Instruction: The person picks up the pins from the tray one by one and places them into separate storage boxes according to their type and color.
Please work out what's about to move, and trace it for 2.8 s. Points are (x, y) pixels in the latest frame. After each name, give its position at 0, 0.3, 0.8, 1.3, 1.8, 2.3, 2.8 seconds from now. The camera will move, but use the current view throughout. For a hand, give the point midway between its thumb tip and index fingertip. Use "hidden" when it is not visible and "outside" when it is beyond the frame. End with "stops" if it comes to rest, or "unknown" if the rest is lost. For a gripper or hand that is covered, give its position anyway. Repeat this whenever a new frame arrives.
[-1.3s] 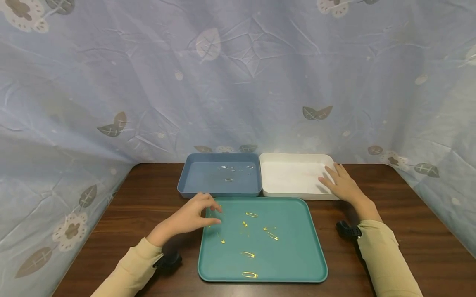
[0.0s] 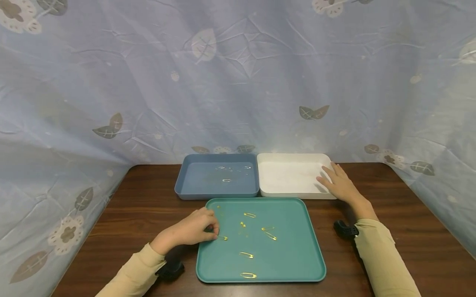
gold safety pin: (222, 238) (223, 237) (225, 228) (240, 213) (257, 197) (272, 178) (277, 168)
left hand: (216, 236) (215, 237) (217, 228) (232, 212) (249, 194) (263, 175) (270, 166)

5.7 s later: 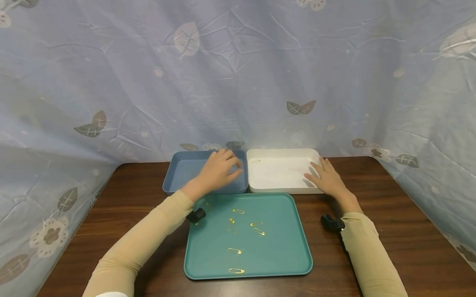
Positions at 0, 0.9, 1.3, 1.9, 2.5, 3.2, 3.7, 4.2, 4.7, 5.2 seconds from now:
gold safety pin: hidden (196, 222) (196, 222) (196, 222) (196, 220) (202, 221) (205, 225) (206, 223) (210, 216) (215, 205)

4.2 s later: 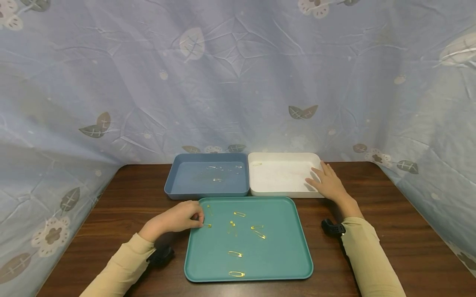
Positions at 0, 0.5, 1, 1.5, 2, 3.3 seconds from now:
gold safety pin: (207, 225) (211, 218) (216, 207) (234, 199) (252, 187) (276, 162)
left hand: (201, 224) (206, 220) (209, 209) (226, 197) (244, 183) (270, 163)

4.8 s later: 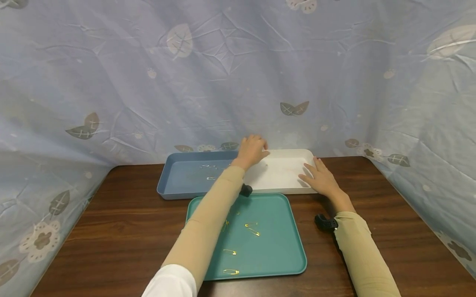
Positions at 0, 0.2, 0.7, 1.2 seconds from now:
left hand: (267, 151) (266, 150) (258, 157) (246, 170)

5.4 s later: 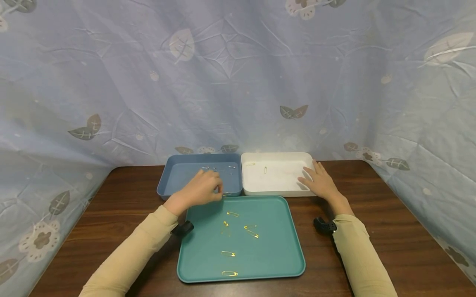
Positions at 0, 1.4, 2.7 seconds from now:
gold safety pin: (227, 195) (259, 167) hidden
left hand: (220, 195) (255, 166) (252, 163)

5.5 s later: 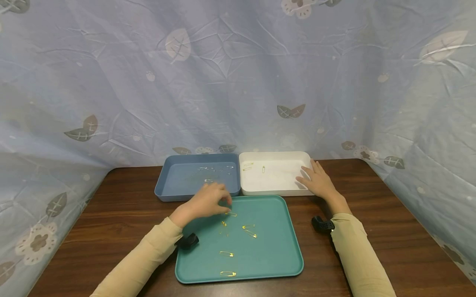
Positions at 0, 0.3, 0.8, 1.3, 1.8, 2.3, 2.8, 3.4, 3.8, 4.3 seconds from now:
gold safety pin: (231, 214) (231, 214) (231, 214) (231, 213) (232, 212) (233, 213) (235, 213) (242, 207) (252, 196) (261, 181)
left hand: (230, 208) (228, 212) (226, 214) (226, 213) (228, 211) (228, 212) (230, 212) (236, 207) (244, 197) (255, 180)

